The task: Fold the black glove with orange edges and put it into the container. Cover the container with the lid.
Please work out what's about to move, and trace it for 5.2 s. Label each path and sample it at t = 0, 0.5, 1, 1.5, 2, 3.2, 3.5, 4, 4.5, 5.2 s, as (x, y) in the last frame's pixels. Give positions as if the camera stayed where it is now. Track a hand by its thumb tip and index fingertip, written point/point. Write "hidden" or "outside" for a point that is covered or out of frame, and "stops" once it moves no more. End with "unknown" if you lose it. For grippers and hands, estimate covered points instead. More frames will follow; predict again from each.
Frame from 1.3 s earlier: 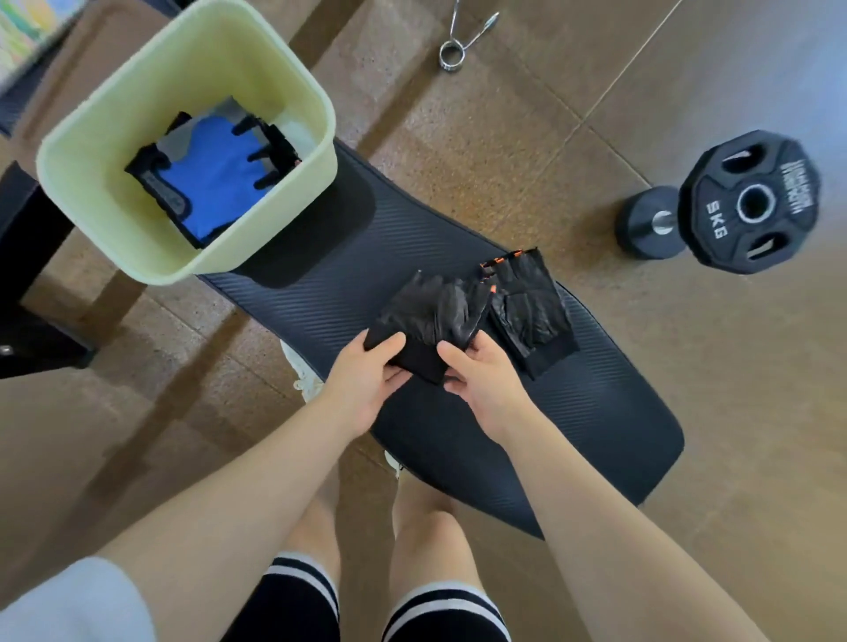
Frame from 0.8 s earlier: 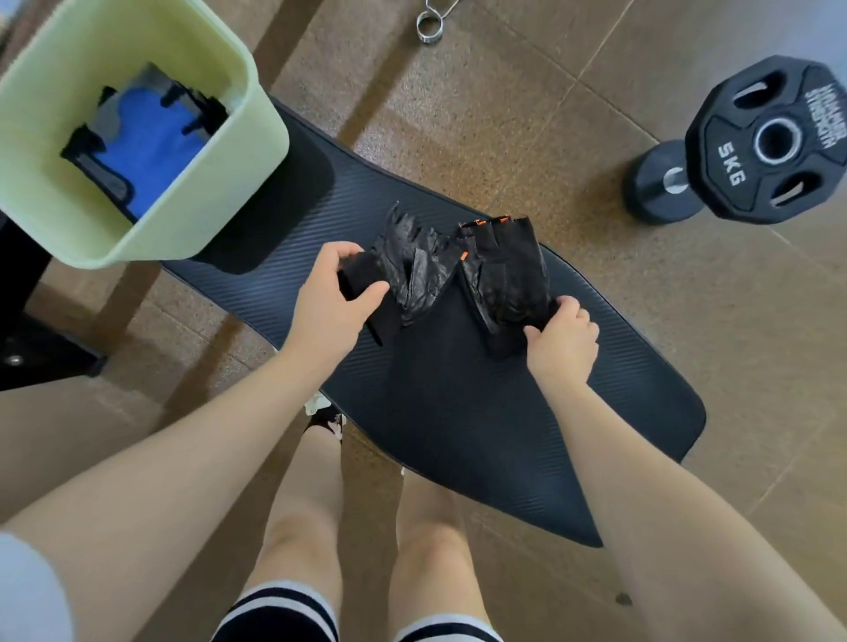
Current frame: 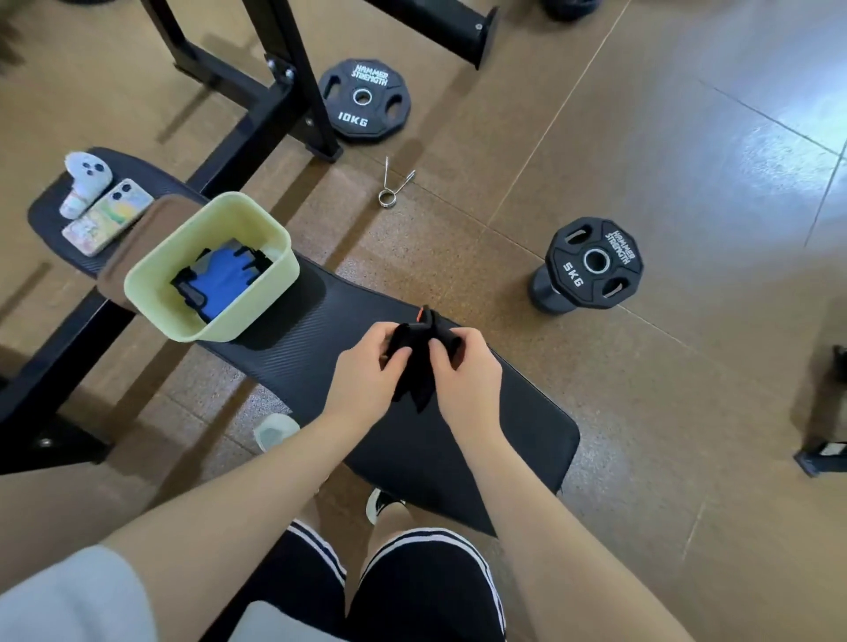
black fingerless glove: (405, 352) (323, 322) (202, 255) (201, 253) (207, 256) (132, 251) (132, 251) hidden hidden hidden
black glove with orange edges: (431, 348) (333, 325) (195, 270) (198, 261) (203, 266) (194, 278) (194, 278) hidden hidden hidden
brown rectangular lid: (143, 238) (143, 238) (143, 238) (143, 238) (143, 238) (156, 253) (54, 199) (210, 263) (221, 266) (220, 275)
left hand: (405, 342)/(408, 326) (324, 326)/(317, 308) (160, 253)/(162, 243) (173, 276)/(157, 264) (201, 305)/(215, 272) (131, 292)/(127, 301) (20, 255)/(13, 255) (157, 314)/(139, 312) (142, 285)/(114, 266) (154, 262)/(159, 258)
right hand: (435, 338)/(438, 331) (353, 360)/(329, 325) (253, 279)/(260, 277) (237, 241)/(246, 234) (237, 270)/(227, 262) (149, 229)/(149, 234) (146, 197)/(163, 186) (258, 226)/(283, 219) (291, 239)/(300, 233) (195, 228)/(208, 225)

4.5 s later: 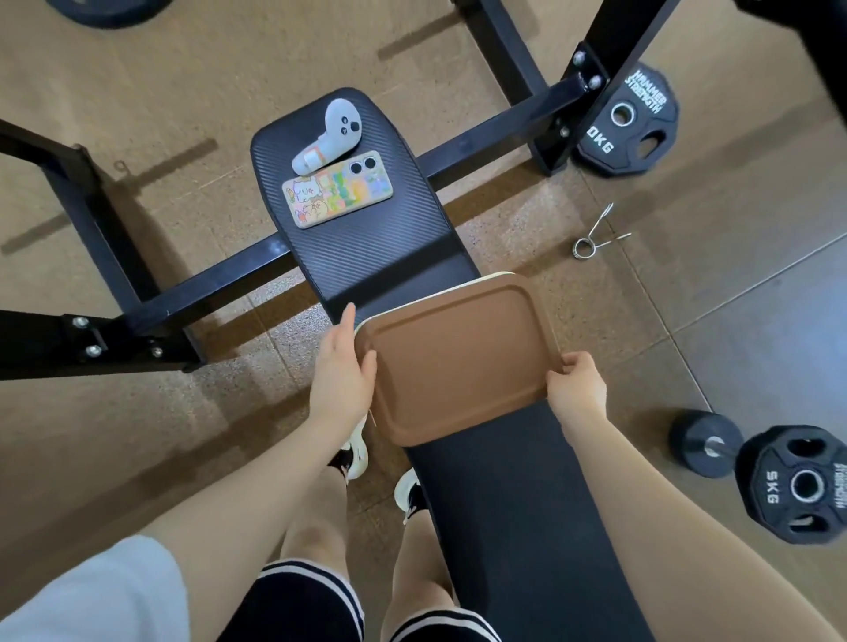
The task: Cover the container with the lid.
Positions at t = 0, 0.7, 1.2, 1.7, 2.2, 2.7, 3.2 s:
brown rectangular lid: (458, 357) (449, 364) (448, 360) (455, 351) (468, 358) (464, 362) (435, 335)
pale green plastic container: (455, 355) hidden hidden hidden (458, 334) hidden hidden
left hand: (372, 350)/(348, 305) (389, 317)/(389, 301) (369, 359)/(348, 349) (389, 385)/(372, 387) (418, 429)/(407, 424) (409, 438)/(411, 447) (349, 356)/(350, 358)
right hand: (557, 375)/(561, 360) (450, 294)/(458, 287) (547, 333)/(547, 330) (543, 354)/(549, 357) (508, 405)/(501, 407) (527, 397)/(535, 397) (536, 337)/(534, 330)

